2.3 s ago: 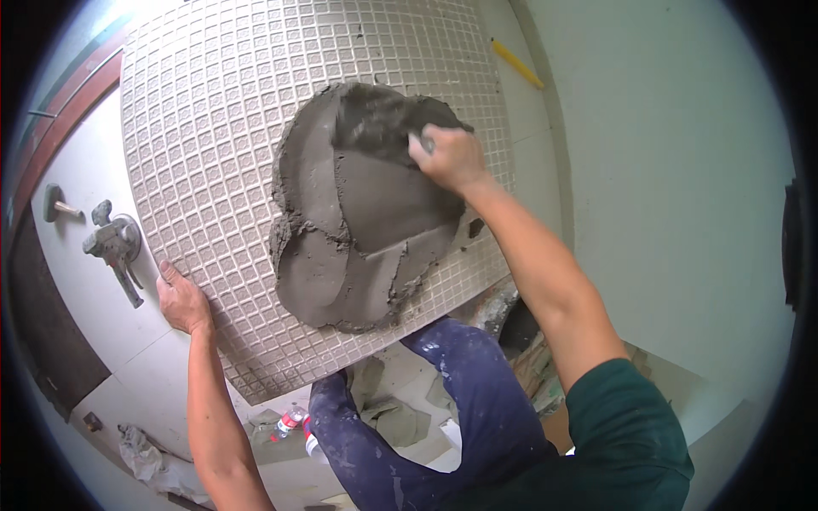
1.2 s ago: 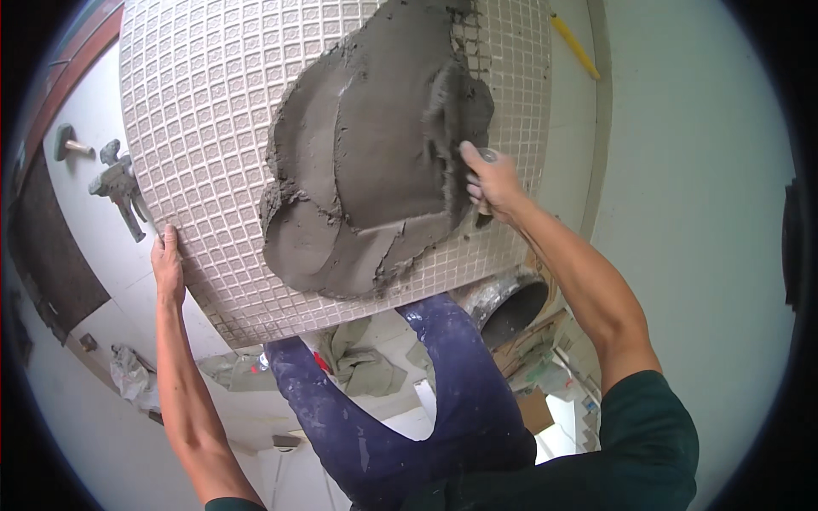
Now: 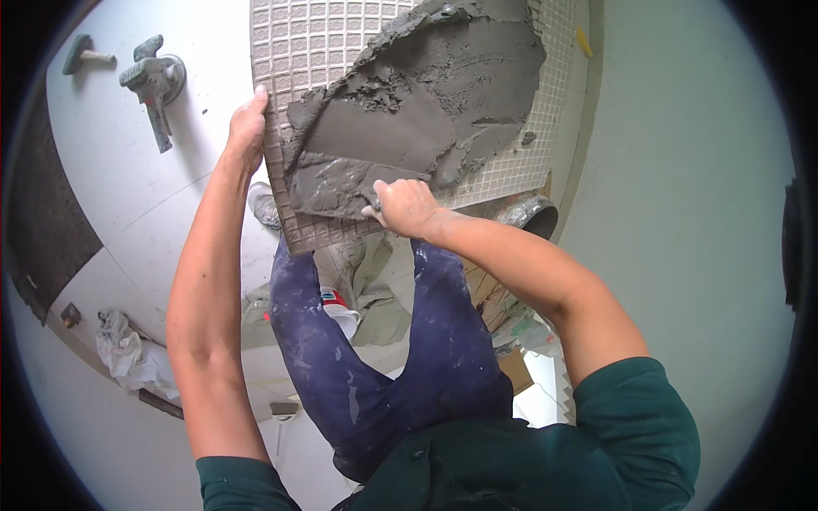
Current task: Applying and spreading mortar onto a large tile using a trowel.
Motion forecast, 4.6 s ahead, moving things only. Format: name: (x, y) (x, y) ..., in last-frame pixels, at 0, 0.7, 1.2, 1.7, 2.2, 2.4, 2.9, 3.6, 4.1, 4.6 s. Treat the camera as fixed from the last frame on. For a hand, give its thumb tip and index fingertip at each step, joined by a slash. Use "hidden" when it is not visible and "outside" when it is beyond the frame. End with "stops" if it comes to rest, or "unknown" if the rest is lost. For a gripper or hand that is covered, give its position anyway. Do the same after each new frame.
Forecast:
rectangular steel trowel: (362, 189) (438, 157) (544, 91) (438, 170) (439, 158) (446, 144) (509, 40) outside (581, 51) (494, 6)
left hand: (264, 89)/(283, 99) (220, 101)/(223, 119) (210, 122)/(222, 127) (219, 111)/(235, 113) (230, 18)/(215, 44) (241, 23)/(225, 45) (247, 31)/(232, 47) (201, 52)/(193, 71) (193, 62)/(204, 71) (214, 111)/(228, 126)
right hand: (367, 212)/(388, 197) (437, 176)/(444, 182) (542, 93)/(540, 99) (446, 202)/(455, 197) (447, 181)/(454, 183) (450, 165)/(457, 168) (509, 64)/(511, 66) outside/(549, 8) (588, 51)/(584, 62) (494, 10)/(498, 27)

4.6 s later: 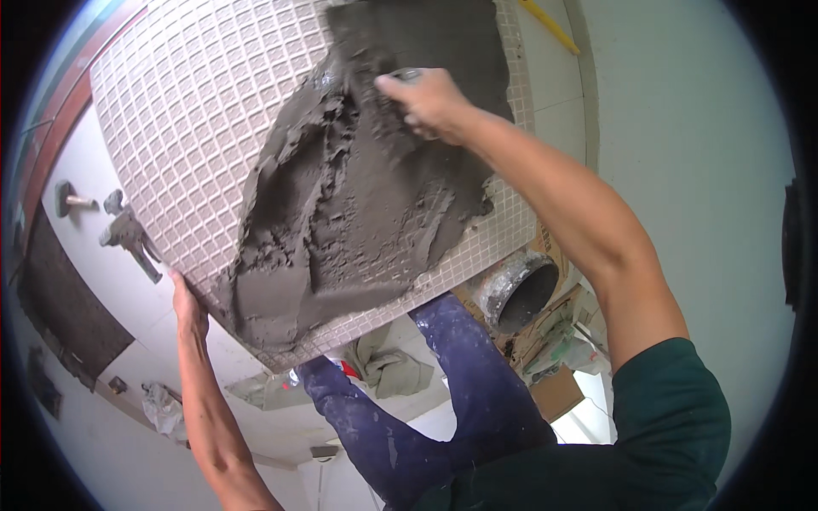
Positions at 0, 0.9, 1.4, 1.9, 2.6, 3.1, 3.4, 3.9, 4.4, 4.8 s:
rectangular steel trowel: (381, 79) (361, 315) (312, 251) (199, 74) (431, 9) (478, 56) (448, 21) (309, 37) (167, 90) (210, 185)
left hand: (171, 268)/(193, 265) (176, 252)/(202, 249) (182, 250)/(212, 241) (195, 255)/(221, 246) (173, 271)/(192, 257) (169, 273)/(189, 261) (170, 275)/(191, 264) (178, 270)/(202, 259) (189, 256)/(215, 247) (184, 252)/(211, 243)
right hand: (379, 86)/(396, 103) (373, 344)/(393, 330) (346, 264)/(344, 263) (224, 85)/(237, 70) (430, 13)/(442, 18) (491, 87)/(499, 93) (452, 21)/(464, 36) (300, 41)/(317, 52) (167, 97)/(187, 79) (237, 169)/(240, 165)

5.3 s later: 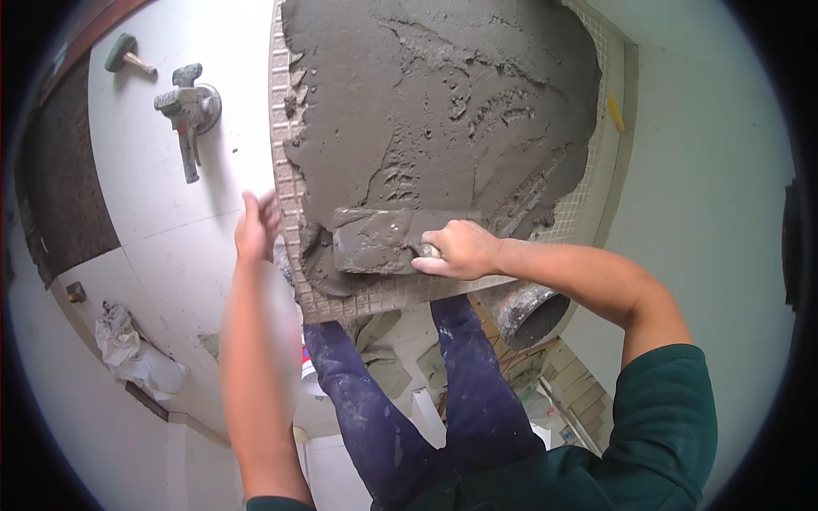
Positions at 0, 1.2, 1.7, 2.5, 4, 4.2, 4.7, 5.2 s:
rectangular steel trowel: (404, 243) outside outside (372, 95) (323, 152) (227, 214) (385, 266) (386, 300)
left hand: (244, 192)/(281, 193) (358, 374)/(333, 366) (357, 372)/(334, 363) (357, 375)/(334, 366) (345, 371)/(325, 362) (340, 368)/(321, 359) (294, 312)/(325, 301) (278, 303)/(317, 298)
right hand: (418, 266)/(441, 251) outside outside (389, 79)/(415, 79) (317, 174)/(357, 171) (220, 215)/(262, 204) (409, 275)/(413, 259) (414, 311)/(414, 305)

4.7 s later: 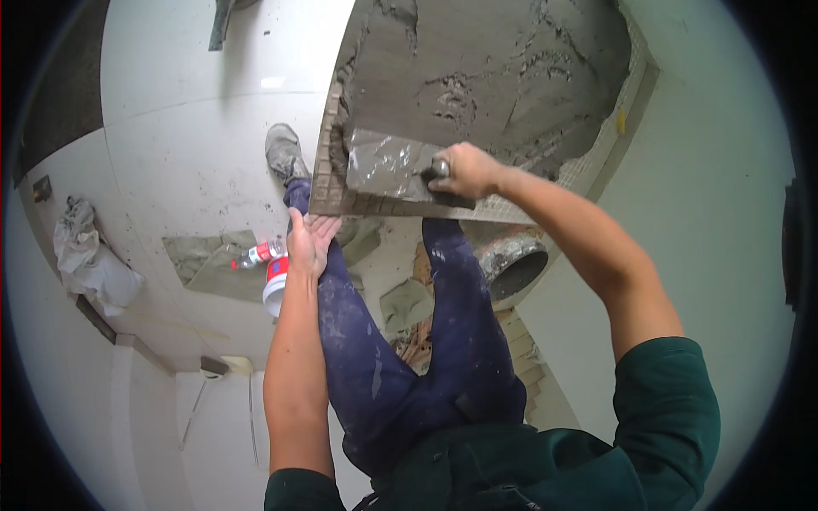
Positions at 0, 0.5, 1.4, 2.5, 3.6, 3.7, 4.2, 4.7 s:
rectangular steel trowel: (409, 169) (392, 209) (285, 183) (367, 229) (385, 245) (372, 230) (471, 199) (495, 210)
left hand: (290, 207)/(322, 204) (274, 194)/(316, 197) (266, 204)/(301, 197) (275, 111)/(303, 140) (264, 130)/(280, 140) (264, 135)/(279, 149) (274, 156)/(262, 170) (266, 180)/(244, 185)
right hand: (433, 181)/(438, 168) (418, 225)/(419, 220) (286, 209)/(309, 200) (381, 253)/(386, 248) (379, 279)/(382, 270) (365, 257)/(365, 255) (463, 202)/(449, 208) (489, 217)/(468, 220)

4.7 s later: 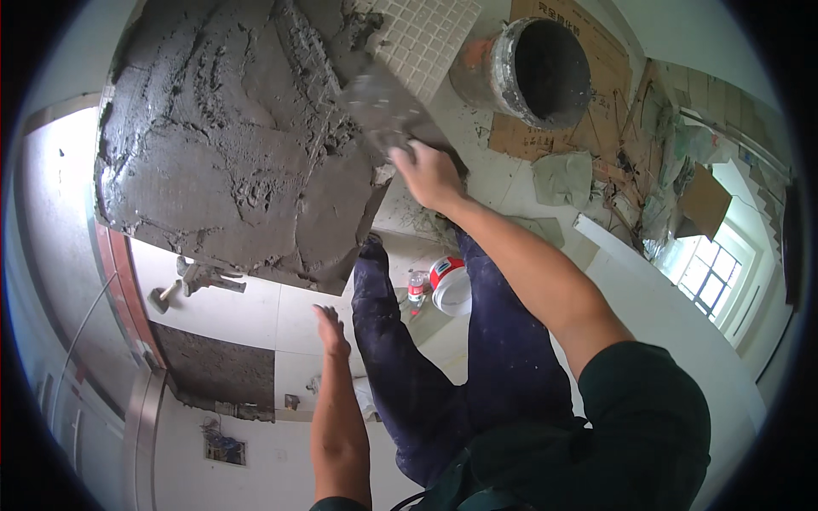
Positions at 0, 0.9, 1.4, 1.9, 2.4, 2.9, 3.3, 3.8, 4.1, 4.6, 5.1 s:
rectangular steel trowel: (399, 125) (405, 100) (398, 146) (231, 71) outside outside (147, 79) (146, 147) (115, 156) (133, 118) (157, 11)
left hand: (313, 307)/(326, 306) (408, 328)/(363, 324) (410, 326)/(366, 325) (403, 325)/(363, 326) (440, 285)/(397, 304) (467, 245)/(422, 272) (460, 253)/(417, 276) (462, 247)/(422, 270) (464, 250)/(424, 272) (460, 252)/(419, 274) (460, 247)/(415, 271)
right hand: (392, 149)/(405, 158) (419, 117)/(419, 134) (409, 175)/(424, 168) (242, 92)/(255, 78) outside outside (137, 75)/(152, 74) (130, 149)/(150, 124) (105, 154)/(117, 139) (137, 126)/(149, 107) (164, 13)/(181, 1)

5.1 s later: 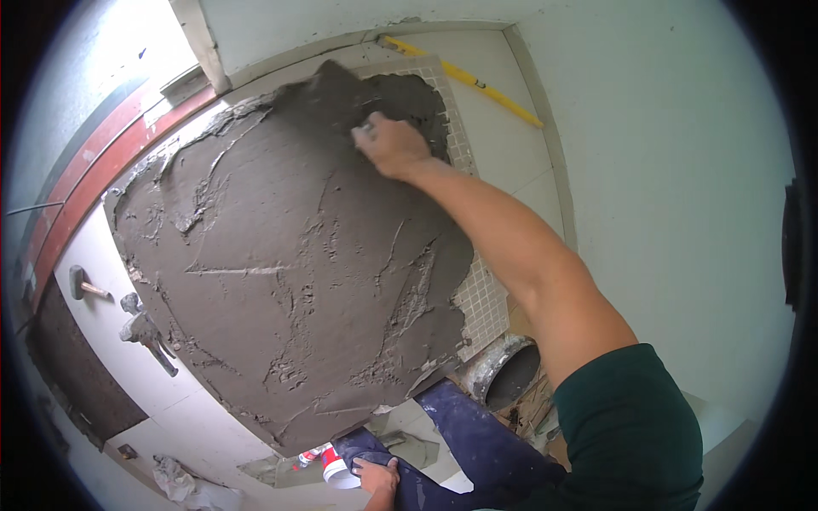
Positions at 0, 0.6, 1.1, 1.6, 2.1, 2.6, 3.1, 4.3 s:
rectangular steel trowel: (355, 112) (373, 148) (429, 60) (477, 66) (485, 88) (401, 167) (444, 209) (282, 295)
left hand: (396, 462)/(351, 461) (402, 458)/(357, 460) (410, 454)/(365, 457) (399, 445)/(357, 452) (381, 454)/(349, 460) (400, 462)/(354, 460) stops
right hand: (359, 132)/(374, 132) (372, 131)/(388, 146) (422, 41)/(434, 61) (470, 50)/(467, 68) (486, 73)/(481, 89) (405, 162)/(414, 181) (444, 230)/(454, 234) (269, 284)/(281, 261)

